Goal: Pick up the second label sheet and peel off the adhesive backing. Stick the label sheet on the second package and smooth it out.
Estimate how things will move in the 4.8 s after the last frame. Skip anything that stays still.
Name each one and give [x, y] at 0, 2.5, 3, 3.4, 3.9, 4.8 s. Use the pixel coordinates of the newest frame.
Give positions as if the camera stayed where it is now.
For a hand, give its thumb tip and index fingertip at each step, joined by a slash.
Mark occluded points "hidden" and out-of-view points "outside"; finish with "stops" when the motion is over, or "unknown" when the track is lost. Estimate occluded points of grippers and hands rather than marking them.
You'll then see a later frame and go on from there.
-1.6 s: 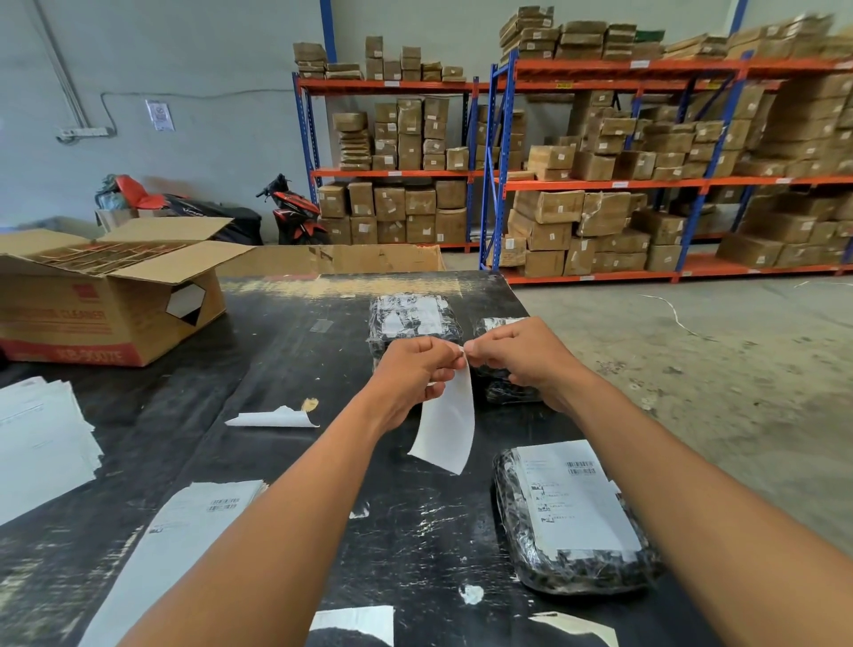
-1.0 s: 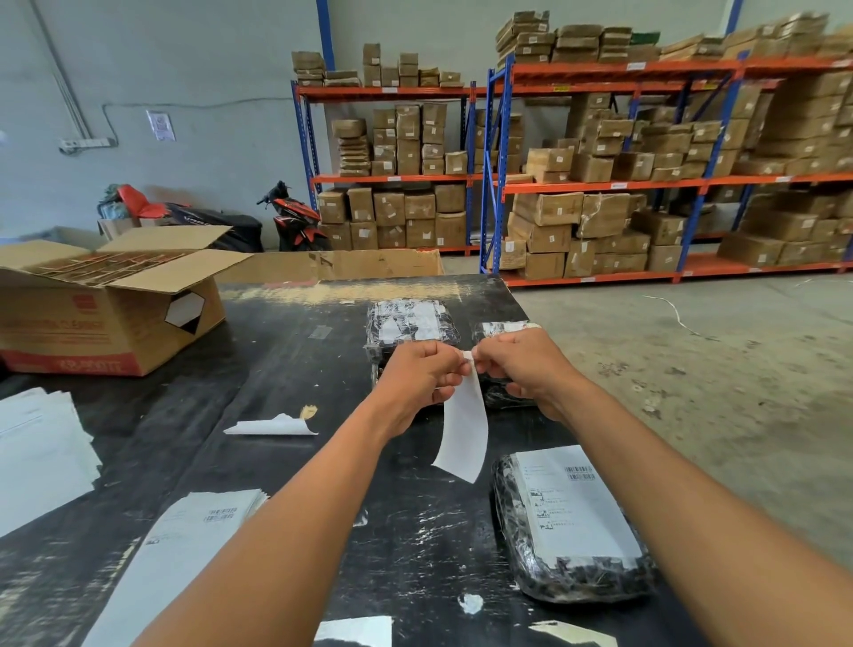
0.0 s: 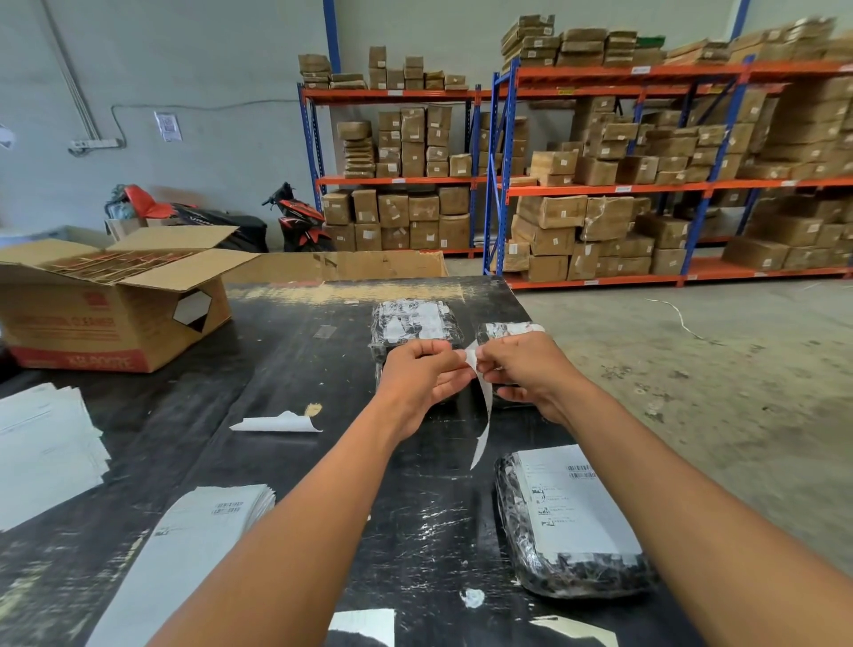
white shipping label: [482, 404] [336, 368] [310, 362] [301, 357] [314, 352] [445, 365]
white label backing paper: hidden [223, 394] [248, 444] [246, 453] [233, 439] [233, 439]
left hand: [465, 359]/[454, 351] [142, 423]/[143, 425] [213, 442]/[218, 441] [208, 417]/[221, 420] [319, 390]/[303, 354] [429, 351]/[424, 353]
right hand: [478, 353]/[475, 362] [392, 362]/[372, 362] [365, 349]/[349, 349] [349, 342]/[336, 341] [349, 344]/[330, 346] [486, 340]/[476, 354]

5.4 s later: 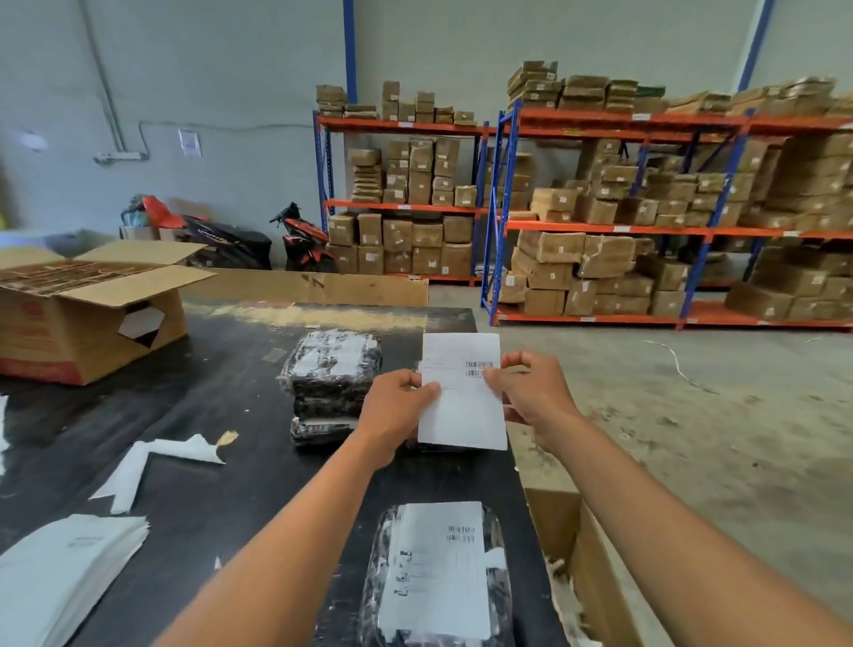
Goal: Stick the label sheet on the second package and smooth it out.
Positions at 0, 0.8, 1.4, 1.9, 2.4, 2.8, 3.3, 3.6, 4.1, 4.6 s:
white shipping label: [461, 391] [455, 374] [447, 368] [447, 377] [447, 380] stops
left hand: [437, 384]/[433, 396] [433, 359]/[427, 371] [419, 355]/[419, 367] [418, 365]/[423, 371] [420, 360]/[418, 359] [418, 365]/[418, 363] [418, 370]/[421, 363] [418, 368]/[433, 354] stops
right hand: [482, 373]/[491, 370] [472, 364]/[476, 365] [465, 362]/[465, 360] [469, 365]/[466, 367] [470, 370]/[469, 373] [469, 370]/[469, 370] [470, 370]/[468, 364] [472, 367]/[457, 349] [467, 365]/[454, 349] [465, 366]/[455, 354]

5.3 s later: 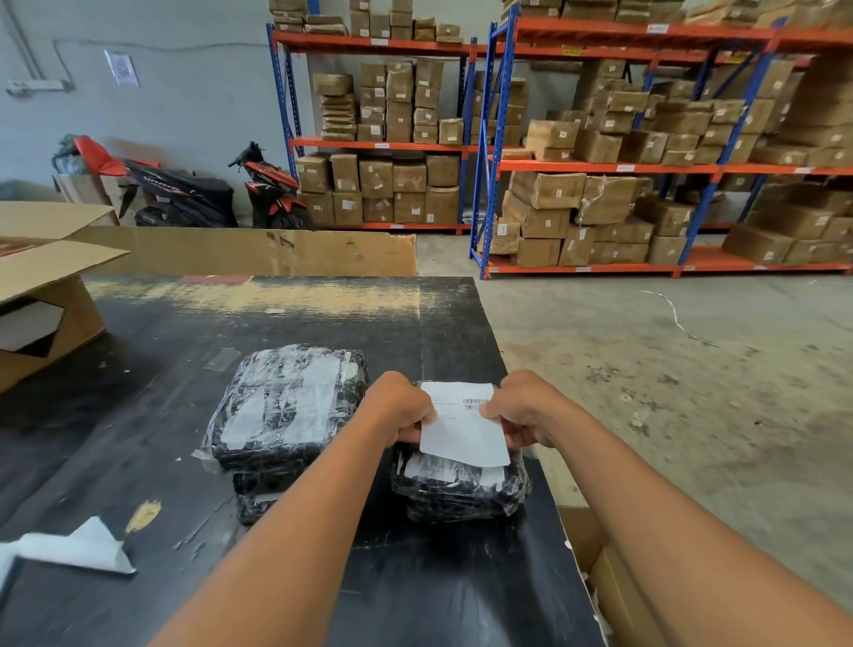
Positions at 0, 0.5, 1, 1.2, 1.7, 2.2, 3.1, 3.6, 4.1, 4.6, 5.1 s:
left hand: [428, 420]/[424, 409] [420, 424]/[428, 416] [417, 427]/[427, 441] [415, 430]/[425, 421] [420, 444]/[430, 448] [438, 459]/[432, 457] [429, 472]/[423, 444] [443, 493]/[425, 442] [425, 499]/[413, 436] [413, 438]/[393, 432] [425, 427]/[412, 421]
right hand: [490, 415]/[489, 413] [499, 430]/[492, 390] [502, 440]/[486, 440] [504, 438]/[482, 413] [521, 445]/[496, 444] [500, 471]/[509, 459] [517, 485]/[516, 463] [501, 507]/[512, 477] [517, 501]/[512, 469] [508, 434]/[522, 447] [514, 434]/[514, 436]

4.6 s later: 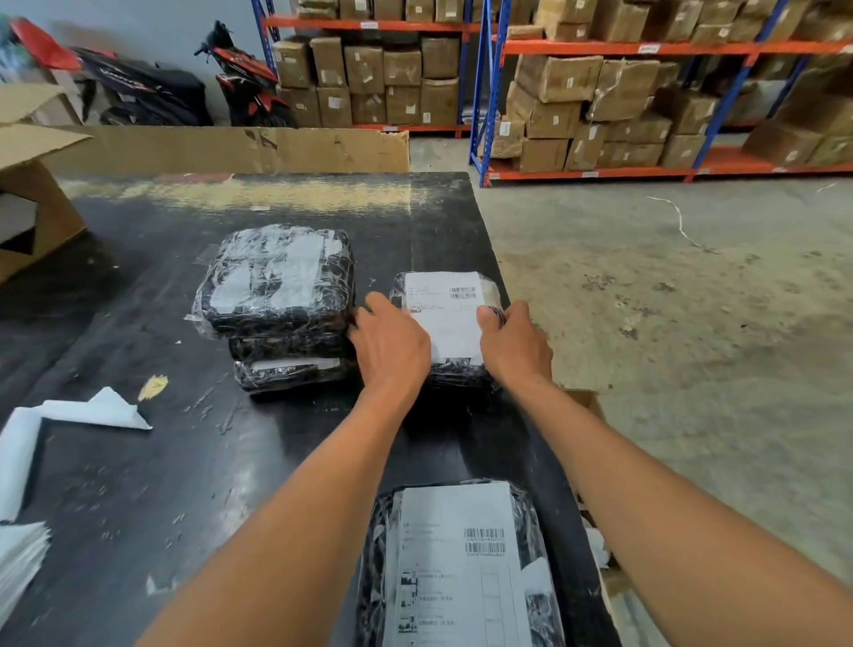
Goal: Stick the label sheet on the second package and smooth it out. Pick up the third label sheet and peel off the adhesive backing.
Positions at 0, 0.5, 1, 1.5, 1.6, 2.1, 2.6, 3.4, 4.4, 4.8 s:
white shipping label: [445, 315] [449, 313] [452, 304] [444, 406] [450, 457] [470, 591] [465, 579] outside stops
black plastic-wrapped package: [446, 326] [447, 321] [448, 315] [443, 402] [450, 447] [466, 581] [463, 577] [440, 600] stops
white shipping label: [13, 560] [13, 560] [13, 560] [13, 560] [13, 560] [13, 560] [13, 560] [13, 560] [129, 537] [94, 538]
left hand: [398, 312]/[380, 308] [409, 300]/[398, 298] [419, 294]/[394, 289] [390, 399]/[360, 395] [383, 450]/[359, 440] [385, 611]/[396, 599] [393, 613]/[380, 566] outside outside outside
right hand: [490, 308]/[504, 322] [496, 307]/[497, 313] [508, 289]/[501, 305] [526, 385]/[532, 428] [534, 438]/[548, 496] [567, 561]/[544, 613] [562, 570]/[532, 590] outside outside outside

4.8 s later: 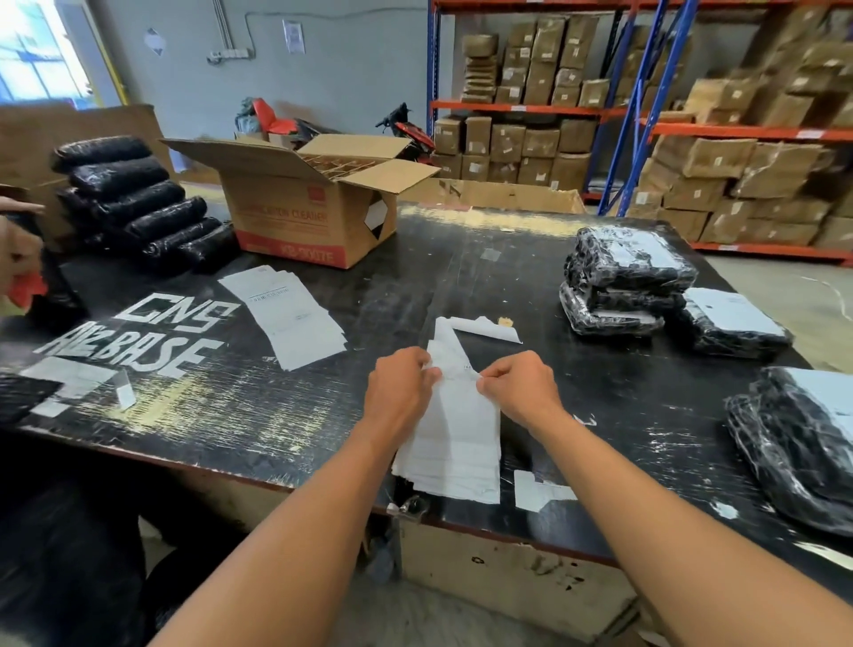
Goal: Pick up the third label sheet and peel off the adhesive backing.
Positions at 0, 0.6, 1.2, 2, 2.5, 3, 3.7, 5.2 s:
white shipping label: [452, 418] [560, 360] [671, 340] [698, 274] [689, 271] [696, 276] [651, 364] [656, 316]
left hand: [434, 367]/[431, 364] [535, 338]/[536, 328] [662, 328]/[664, 332] [673, 331]/[683, 333] [668, 321]/[676, 322] [680, 320]/[689, 319] [693, 315]/[711, 315] [676, 307]/[679, 304]
right hand: [484, 384]/[475, 386] [568, 345]/[568, 340] [705, 319]/[708, 315] [714, 300]/[713, 288] [700, 296]/[702, 282] [705, 302]/[706, 286] [704, 315]/[717, 295] [735, 315]/[720, 313]

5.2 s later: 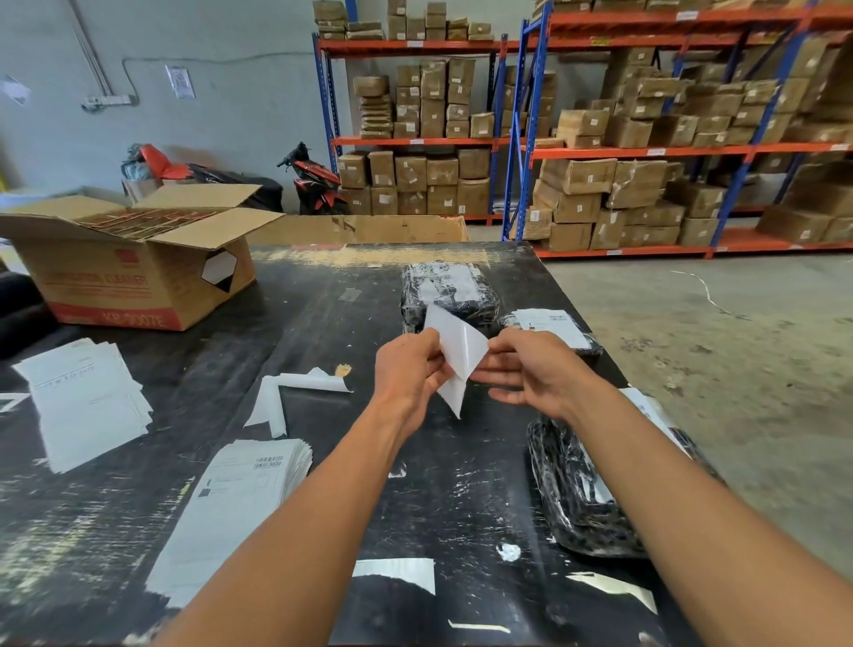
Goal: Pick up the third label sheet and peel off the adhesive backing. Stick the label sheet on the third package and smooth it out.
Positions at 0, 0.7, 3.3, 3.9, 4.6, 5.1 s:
white shipping label: [461, 350] [481, 339] [410, 354] [430, 321] [553, 306] [580, 304]
white label backing paper: [449, 380] [435, 336] [341, 388] [313, 395] stops
left hand: [439, 348]/[433, 348] [431, 353]/[436, 333] [303, 365]/[300, 369] [428, 310]/[423, 311] [534, 291]/[536, 276] [551, 302]/[551, 296]
right hand: [490, 351]/[477, 350] [518, 335]/[508, 333] [462, 339]/[450, 341] [431, 335]/[433, 332] [585, 279]/[582, 298] [600, 296]/[603, 299]

